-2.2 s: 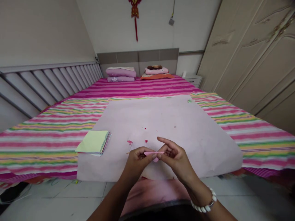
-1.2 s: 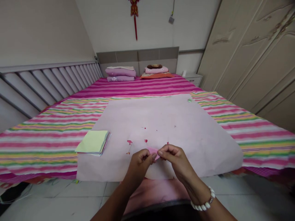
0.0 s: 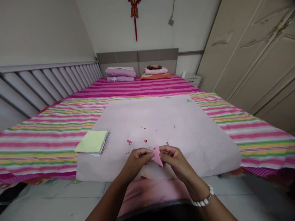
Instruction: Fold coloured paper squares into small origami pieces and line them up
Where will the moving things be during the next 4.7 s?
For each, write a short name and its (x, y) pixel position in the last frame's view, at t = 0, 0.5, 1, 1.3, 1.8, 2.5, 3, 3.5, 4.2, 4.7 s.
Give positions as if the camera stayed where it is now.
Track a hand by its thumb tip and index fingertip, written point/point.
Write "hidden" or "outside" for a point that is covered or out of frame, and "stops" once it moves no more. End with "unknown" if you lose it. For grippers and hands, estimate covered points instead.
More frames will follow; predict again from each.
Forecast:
pink origami piece: (157, 157) (156, 151) (157, 153) (155, 150) (154, 153) (157, 152) (158, 153) (157, 153) (157, 157) (155, 157)
left hand: (155, 155)/(156, 158) (157, 153)/(159, 148) (156, 151)/(156, 151) (157, 152)/(151, 145) (153, 148)/(151, 156) (158, 154)/(157, 159) (156, 154)/(154, 152) (157, 156)/(154, 151) (160, 160)/(154, 156) (159, 156)/(154, 157)
right hand: (157, 155)/(154, 152) (157, 150)/(154, 150) (160, 151)/(158, 152) (157, 150)/(158, 152) (155, 152)/(155, 154) (158, 150)/(160, 152) (159, 152)/(163, 146) (157, 157)/(162, 151) (157, 161)/(162, 156) (155, 161)/(157, 157)

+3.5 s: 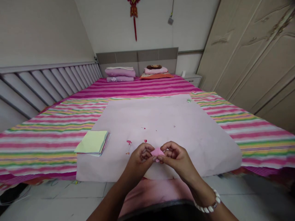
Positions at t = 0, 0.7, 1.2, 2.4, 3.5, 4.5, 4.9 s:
left hand: (157, 156)/(154, 151) (159, 160)/(154, 157) (158, 156)/(154, 157) (158, 155)/(155, 155) (155, 153)/(150, 147) (152, 148)/(155, 155) (155, 153)/(154, 156)
right hand: (157, 157)/(162, 151) (157, 161)/(161, 156) (155, 161)/(157, 157) (159, 158)/(159, 158) (158, 151)/(157, 153) (158, 154)/(160, 155) (155, 158)/(155, 154)

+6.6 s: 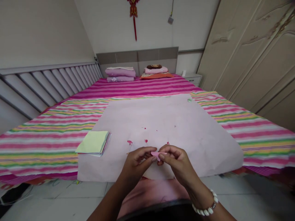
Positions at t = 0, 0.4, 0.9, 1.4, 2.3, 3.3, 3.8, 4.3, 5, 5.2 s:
pink origami piece: (158, 155) (158, 155) (158, 155) (159, 153) (156, 155) (155, 133) stops
left hand: (155, 157)/(156, 149) (153, 158)/(157, 153) (152, 157)/(158, 151) (155, 158)/(158, 151) (157, 152)/(155, 158) (154, 132)/(153, 132) (153, 131)/(156, 132) (154, 132)/(156, 134) stops
right hand: (159, 155)/(159, 154) (159, 156)/(158, 154) (159, 155)/(159, 150) (158, 156)/(160, 152) (157, 152)/(159, 156) (157, 130)/(159, 133) (157, 132)/(158, 133) (159, 128)/(160, 133) (160, 134)/(159, 134) (158, 133)/(158, 134)

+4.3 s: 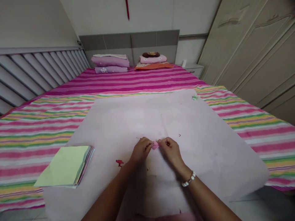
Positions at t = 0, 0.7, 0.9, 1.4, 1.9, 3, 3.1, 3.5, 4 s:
right hand: (158, 140)/(160, 146) (159, 147)/(158, 148) (158, 146)/(157, 148) (161, 147)/(160, 150) stops

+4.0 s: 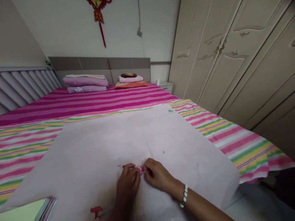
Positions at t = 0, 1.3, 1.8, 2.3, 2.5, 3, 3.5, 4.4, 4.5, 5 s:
pink origami piece: (140, 170) hidden (166, 112) stops

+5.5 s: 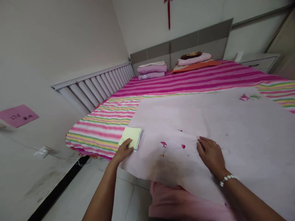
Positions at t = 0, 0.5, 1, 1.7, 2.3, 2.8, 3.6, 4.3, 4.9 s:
pale yellow paper square: (130, 137) (130, 137) (130, 137) (131, 136) (129, 133) (140, 132) (199, 168) (199, 176) (200, 161)
left hand: (133, 147)/(132, 140) (132, 149)/(133, 141) (132, 149)/(133, 141) (132, 147)/(133, 141) (125, 138)/(125, 137) (128, 133)/(131, 129) (178, 168)/(170, 140) (190, 185)/(189, 168) (192, 169)/(186, 154)
right hand: (198, 143)/(196, 140) (198, 143)/(197, 141) (198, 143)/(197, 141) (198, 143)/(197, 140) (198, 142)/(197, 140) (197, 141)/(196, 140) (225, 173)/(214, 160) (233, 194)/(222, 176) (230, 177)/(227, 158)

